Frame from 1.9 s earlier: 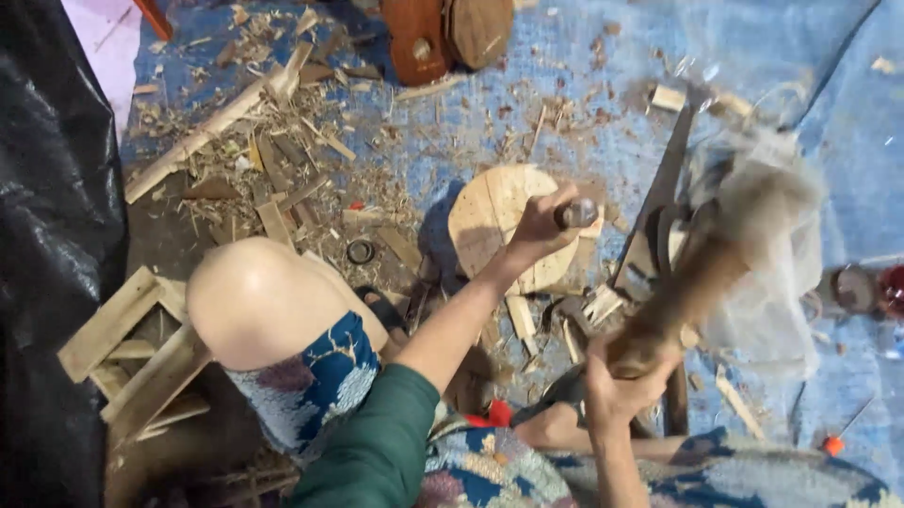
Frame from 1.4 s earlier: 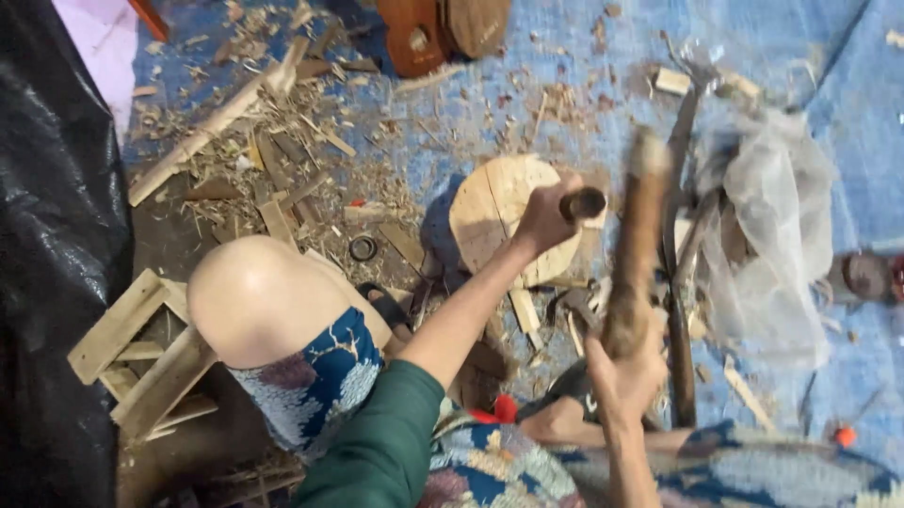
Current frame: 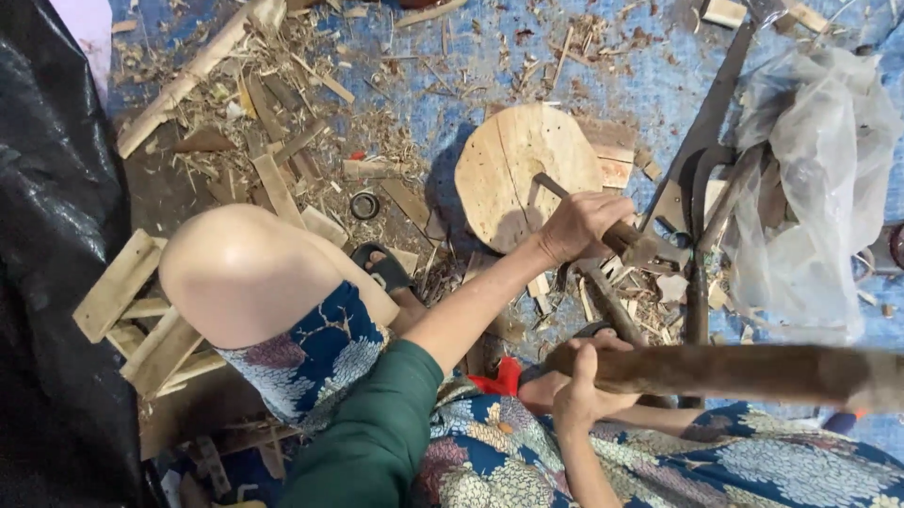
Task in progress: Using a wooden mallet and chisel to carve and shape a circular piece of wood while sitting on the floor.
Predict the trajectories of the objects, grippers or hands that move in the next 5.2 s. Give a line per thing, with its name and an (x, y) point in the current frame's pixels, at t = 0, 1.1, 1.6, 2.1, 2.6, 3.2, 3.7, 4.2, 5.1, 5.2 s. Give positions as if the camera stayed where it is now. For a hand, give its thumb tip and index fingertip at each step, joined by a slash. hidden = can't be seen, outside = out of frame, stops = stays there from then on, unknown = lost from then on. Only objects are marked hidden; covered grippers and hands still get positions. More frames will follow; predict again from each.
wooden stick mallet: (734, 373) (662, 302) (619, 332) (665, 292) (612, 299) (596, 304) (604, 283) (712, 289) (662, 284) (662, 280)
wooden-handled chisel: (600, 224) (595, 228) (589, 224) (586, 219) (573, 243) (571, 249) (587, 192) (582, 189) (585, 226) (588, 206)
left hand: (642, 224)/(617, 224) (643, 224)/(618, 218) (635, 232)/(608, 222) (626, 229)/(602, 231) (609, 257)/(606, 253) (608, 263)/(598, 258) (619, 190)/(601, 191) (607, 185)/(595, 185) (626, 231)/(605, 229) (629, 214)/(607, 211)
right hand: (577, 345)/(632, 333) (569, 336)/(591, 329) (566, 330)/(588, 323) (577, 335)/(587, 330) (551, 328)/(576, 327) (549, 330)/(564, 325) (545, 323)/(562, 318) (590, 316)/(621, 314) (578, 325)/(603, 316) (575, 324)/(599, 314)

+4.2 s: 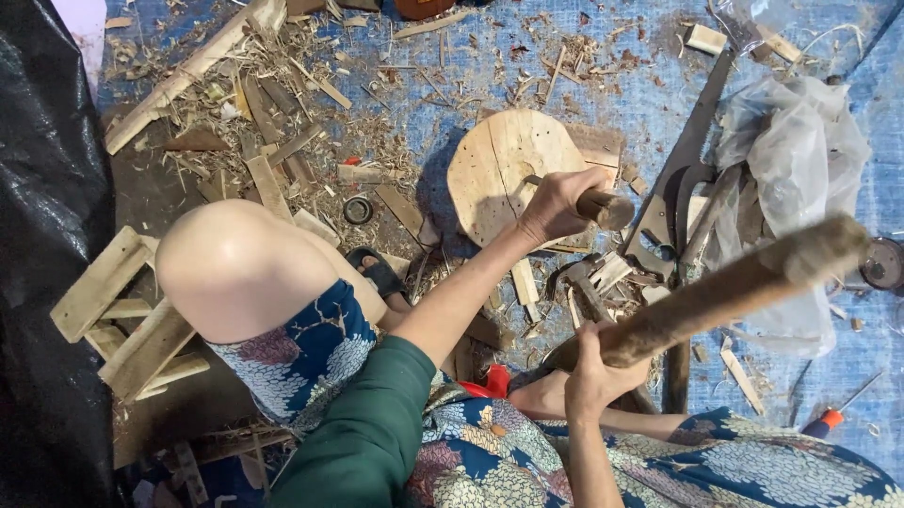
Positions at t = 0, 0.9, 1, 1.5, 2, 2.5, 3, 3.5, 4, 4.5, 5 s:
wooden stick mallet: (706, 301) (658, 296) (657, 292) (632, 264) (729, 373) (666, 294) (630, 272) (629, 291) (597, 297) (600, 268) (598, 244)
wooden-handled chisel: (582, 202) (583, 237) (587, 218) (587, 197) (586, 206) (589, 222) (584, 210) (580, 236) (583, 225) (461, 175) (447, 173)
round wooden disc: (517, 179) (517, 179) (517, 179) (517, 179) (517, 179) (517, 179) (517, 179) (517, 179) (517, 179) (517, 179) (531, 196)
left hand: (606, 199)/(595, 198) (623, 244)/(602, 241) (626, 227)/(605, 223) (603, 201)/(609, 193) (603, 208)/(600, 202) (615, 219)/(603, 213) (599, 222)/(596, 209) (605, 248)/(603, 242) (616, 234)/(601, 232) (469, 150)/(464, 152) (471, 182)/(458, 187)
right hand: (588, 325)/(618, 323) (575, 334)/(600, 326) (572, 333)/(597, 324) (569, 328)/(593, 320) (591, 333)/(613, 322) (578, 340)/(600, 333) (569, 328)/(584, 323) (571, 319)/(583, 322) (561, 314)/(562, 317) (555, 295)/(559, 294) (551, 270)/(566, 265)

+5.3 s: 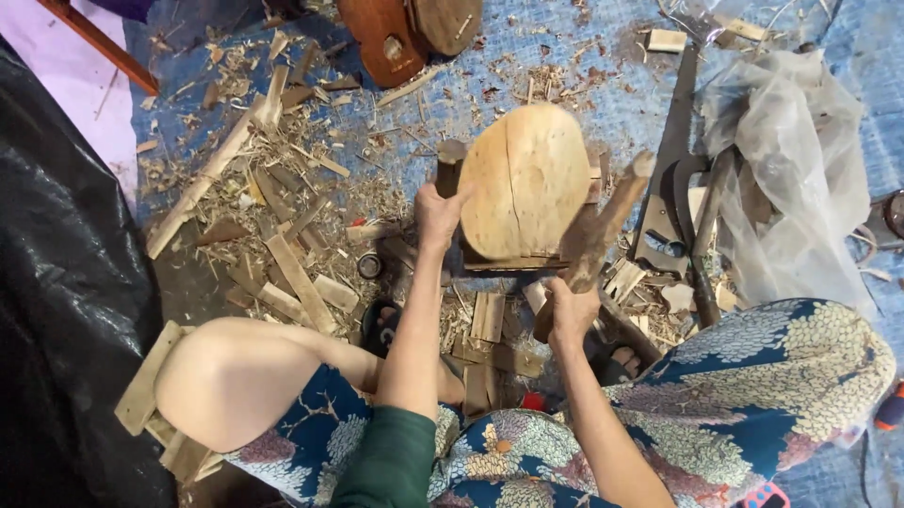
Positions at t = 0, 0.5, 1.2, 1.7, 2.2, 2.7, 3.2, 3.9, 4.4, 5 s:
wooden stick mallet: (596, 243) (544, 253) (600, 224) (597, 236) (593, 235) (602, 241) (575, 244) (533, 254) (545, 245) (552, 255)
wooden-handled chisel: (446, 181) (446, 170) (427, 229) (491, 224) (498, 250) (457, 175) (447, 193) (456, 210) (460, 208) (451, 220)
round wooden disc: (524, 183) (519, 133) (499, 195) (499, 198) (501, 210) (498, 216) (499, 222) (508, 240) (512, 236) (522, 244)
left hand: (472, 187)/(459, 187) (471, 166)/(462, 160) (452, 230)/(440, 231) (492, 224)/(504, 192) (507, 254)/(510, 212) (491, 171)/(476, 162) (486, 177)/(470, 156) (492, 197)/(452, 161) (487, 193)/(482, 177) (474, 198)/(468, 188)
right hand: (551, 283)/(566, 279) (522, 300)/(538, 295) (556, 284)/(574, 283) (552, 288)/(567, 286) (549, 287)/(563, 284) (552, 290)/(566, 286) (537, 294)/(549, 292) (515, 306)/(538, 301) (522, 283)/(555, 279) (528, 274)/(558, 271)

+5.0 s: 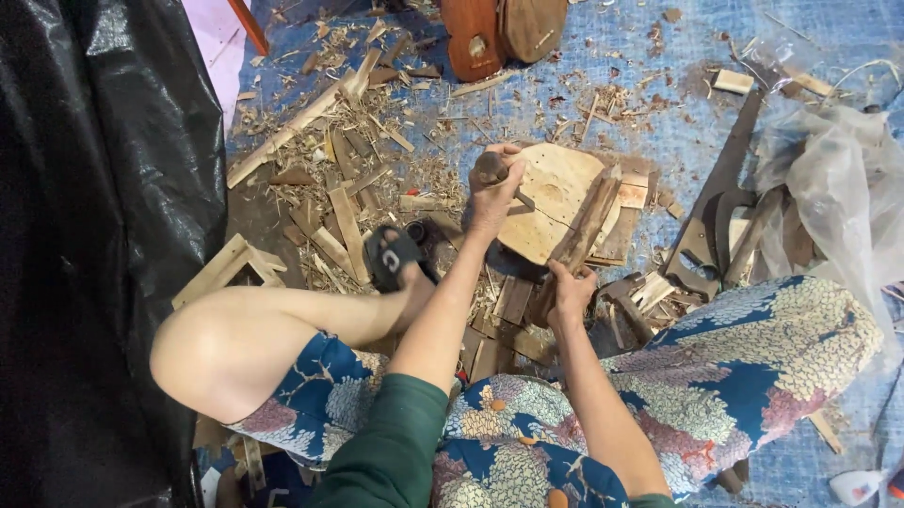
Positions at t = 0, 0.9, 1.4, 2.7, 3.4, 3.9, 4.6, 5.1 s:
wooden stick mallet: (576, 247) (577, 201) (575, 203) (564, 250) (563, 253) (653, 192) (598, 193) (660, 216)
wooden-handled chisel: (497, 176) (584, 219) (585, 220) (593, 207) (589, 193) (566, 174) (558, 179) (596, 195)
round wooden disc: (555, 203) (502, 166) stops
left hand: (521, 160)/(518, 151) (618, 222)/(630, 206) (618, 236)/(631, 215) (617, 213)/(630, 198) (611, 196)/(615, 183) (584, 175)/(583, 165) (579, 179)/(576, 173) (613, 199)/(611, 187)
right hand: (551, 259)/(579, 265) (553, 258)/(566, 255) (546, 262)/(561, 258) (541, 266)/(555, 265) (543, 266)/(561, 262) (592, 250)/(626, 236) (582, 256)/(616, 214) (596, 255)/(640, 237)

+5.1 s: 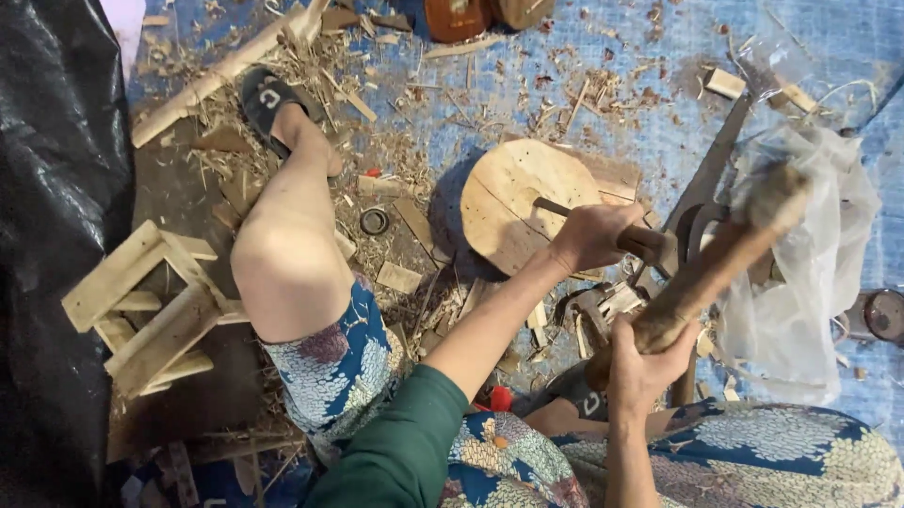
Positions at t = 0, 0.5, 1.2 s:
wooden stick mallet: (699, 279) (684, 291) (586, 280)
wooden-handled chisel: (610, 231) (605, 233) (561, 220)
left hand: (628, 238)/(630, 226) (643, 240)/(633, 226) (597, 218)/(588, 218)
right hand: (620, 313)/(673, 298) (616, 323)/(650, 314) (557, 315)/(608, 278)

